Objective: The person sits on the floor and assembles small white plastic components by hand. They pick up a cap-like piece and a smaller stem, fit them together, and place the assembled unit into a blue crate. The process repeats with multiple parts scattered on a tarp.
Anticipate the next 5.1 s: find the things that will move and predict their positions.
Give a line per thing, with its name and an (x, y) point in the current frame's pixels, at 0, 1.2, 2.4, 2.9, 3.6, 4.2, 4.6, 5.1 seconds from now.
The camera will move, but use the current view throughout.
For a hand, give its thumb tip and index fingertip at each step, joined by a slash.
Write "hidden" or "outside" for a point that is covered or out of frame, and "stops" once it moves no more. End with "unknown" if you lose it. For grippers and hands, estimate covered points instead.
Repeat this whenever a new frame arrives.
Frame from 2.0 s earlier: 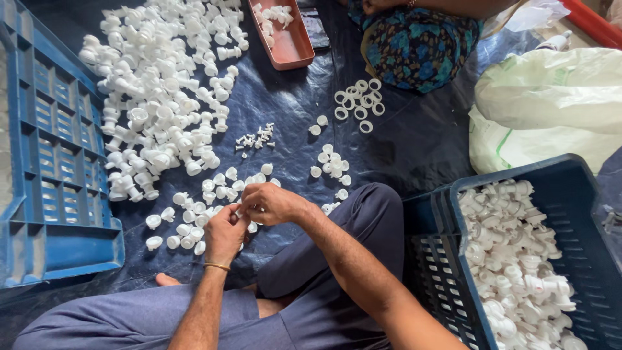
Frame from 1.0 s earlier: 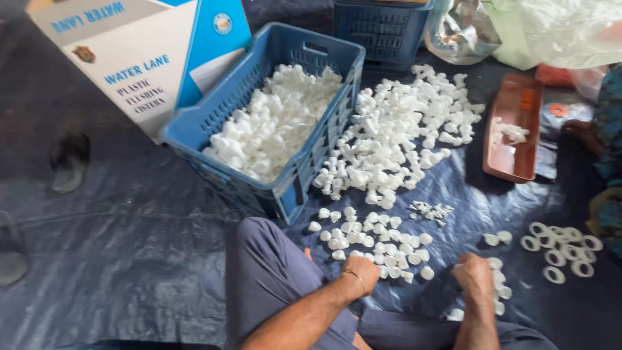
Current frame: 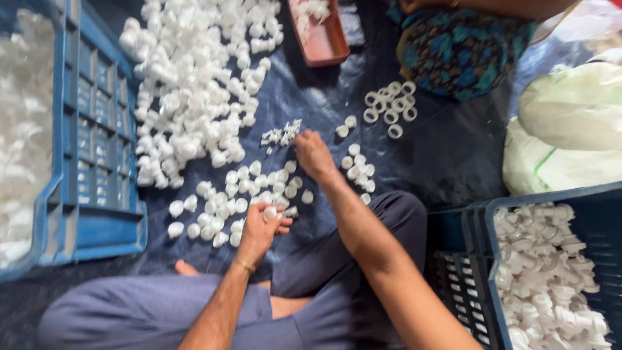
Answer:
white plastic cap: (270, 213) (278, 224) hidden hidden hidden hidden hidden hidden
left hand: (280, 213)/(274, 206) (287, 226)/(280, 209) (292, 263)/(279, 253) (292, 220)/(286, 226) (269, 199)/(269, 193) (258, 206)/(269, 190) (259, 209)/(273, 193) (297, 241)/(292, 234)
right hand: (297, 144)/(291, 139) (284, 226)/(285, 224) (335, 166)/(338, 155) (331, 141)/(331, 134) (275, 150)/(276, 149) (269, 189)/(270, 184) (266, 202)/(263, 197) (342, 164)/(340, 154)

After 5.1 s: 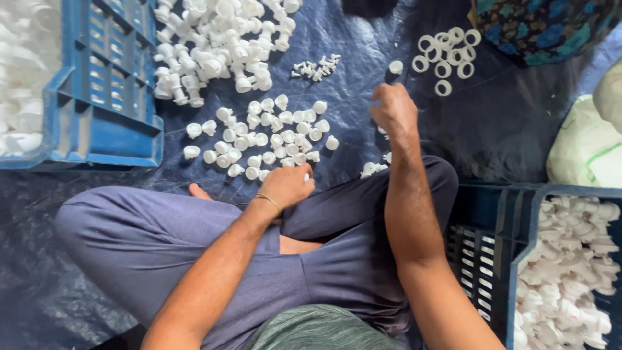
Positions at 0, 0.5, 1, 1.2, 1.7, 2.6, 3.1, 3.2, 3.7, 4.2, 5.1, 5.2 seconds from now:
white plastic cap: hidden hidden hidden hidden hidden hidden hidden hidden hidden (303, 165) (289, 152) (292, 151)
left hand: (311, 180)/(306, 172) (305, 150)/(298, 151) (291, 139)/(293, 133) (295, 143)/(295, 129) (300, 154)/(298, 137) (288, 137)/(299, 145) (282, 137)/(294, 148) (288, 138)/(298, 154) (290, 142)/(288, 155) (304, 157)/(302, 161) (287, 146)/(297, 139) (290, 146)/(299, 139)
right hand: (375, 106)/(375, 95) (362, 117)/(363, 111) (311, 77)/(305, 60) (324, 79)/(324, 68) (358, 99)/(356, 93) (301, 139)/(304, 136) (286, 160)/(288, 149) (292, 155)/(297, 150) (335, 138)/(336, 134) (368, 97)/(367, 99) (306, 151)/(305, 149) (302, 155)/(300, 152)

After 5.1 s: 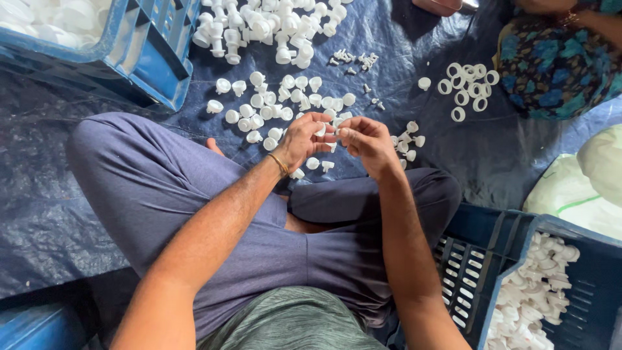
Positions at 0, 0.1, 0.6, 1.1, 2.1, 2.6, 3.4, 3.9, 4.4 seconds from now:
white plastic cap: (320, 129) (323, 129) (336, 143) (348, 157) hidden hidden hidden hidden hidden
white plastic cap: hidden hidden hidden hidden (318, 138) (325, 129) (347, 150) (409, 127) hidden
small white plastic stem: hidden hidden hidden hidden (375, 101) (359, 107) hidden hidden hidden
left hand: (321, 122)/(329, 119) (324, 123)/(331, 120) (328, 121)/(333, 127) (317, 114)/(317, 118) (331, 142)/(331, 135) (329, 138)/(328, 110) (329, 144)/(329, 106) (331, 142)/(332, 125) (336, 147)/(336, 132)
right hand: (344, 129)/(341, 128) (337, 133)/(335, 130) (331, 134)/(336, 126) (348, 155)/(348, 147) (374, 103)/(381, 100) (364, 106)/(362, 106) (349, 146)/(354, 141) (401, 133)/(414, 124) (371, 114)/(376, 107)

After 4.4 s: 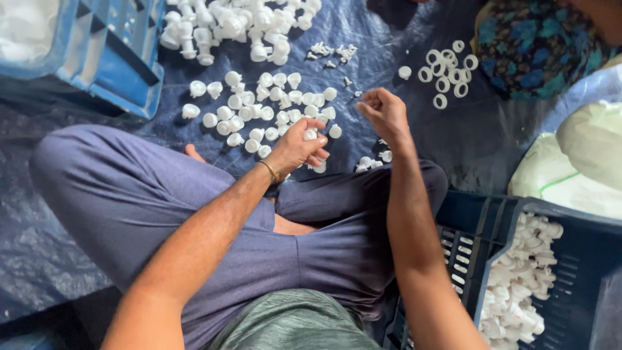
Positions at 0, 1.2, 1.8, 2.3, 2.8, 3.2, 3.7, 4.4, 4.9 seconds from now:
small white plastic stem: (347, 81) (347, 81) (347, 81) (347, 81) (347, 81) (347, 81) (347, 81) (321, 127) hidden
left hand: (322, 144)/(321, 128) (304, 114)/(308, 130) (302, 114)/(303, 129) (310, 123)/(304, 130) (305, 119)/(296, 120) (313, 125)/(309, 128) (311, 125)/(313, 125) (317, 131)/(314, 98) (315, 132)/(307, 89)
right hand: (355, 106)/(360, 99) (312, 137)/(313, 131) (307, 138)/(307, 134) (323, 128)/(326, 122) (355, 110)/(353, 106) (380, 133)/(384, 120) (351, 95)/(349, 84) (324, 125)/(323, 123) (321, 124)/(328, 117)

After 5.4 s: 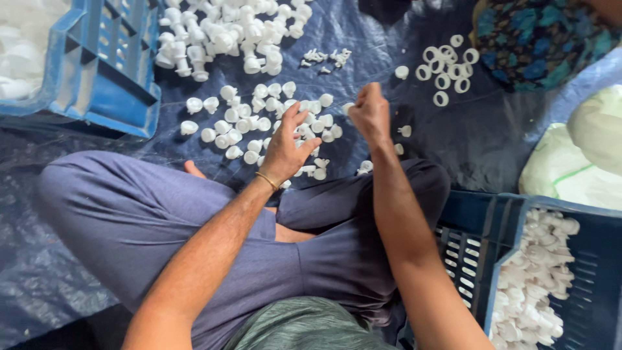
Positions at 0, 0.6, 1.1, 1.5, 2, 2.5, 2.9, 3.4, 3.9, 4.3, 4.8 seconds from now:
white plastic cap: hidden hidden (288, 120) (291, 121) (314, 118) (337, 116) hidden hidden hidden hidden hidden
white plastic cap: hidden hidden hidden hidden hidden hidden hidden hidden (279, 125) (285, 123) (300, 139)
left hand: (319, 142)/(297, 102) (316, 144)/(306, 120) (297, 123)/(294, 111) (284, 111)/(296, 116) (288, 120)/(292, 123) (290, 120)/(286, 119) (289, 124)/(284, 121) (303, 132)/(303, 132) (292, 121)/(292, 119) (297, 124)/(295, 112) (308, 143)/(305, 106)
right hand: (350, 104)/(360, 93) (372, 122)/(376, 113) (312, 53)/(316, 50) (304, 127)/(301, 123) (296, 133)/(297, 128) (335, 116)/(339, 108) (364, 125)/(371, 118) (348, 148)/(357, 136) (288, 61)/(283, 36) (329, 55)/(331, 47) (312, 137)/(311, 128)

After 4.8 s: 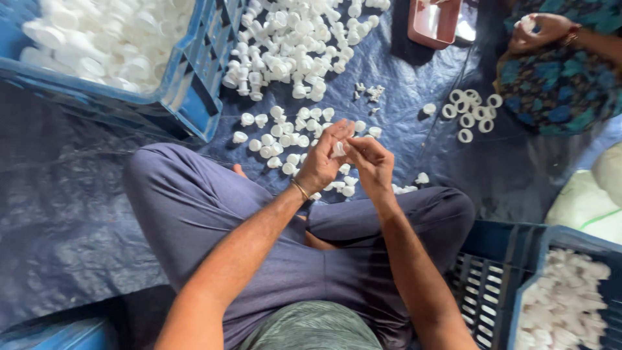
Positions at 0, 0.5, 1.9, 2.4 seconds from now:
left hand: (345, 154)/(346, 121) (347, 146)/(342, 116) (314, 171)/(314, 170) (345, 158)/(347, 159)
right hand: (349, 149)/(349, 141) (342, 143)/(344, 139) (387, 197)/(399, 184) (372, 158)/(376, 157)

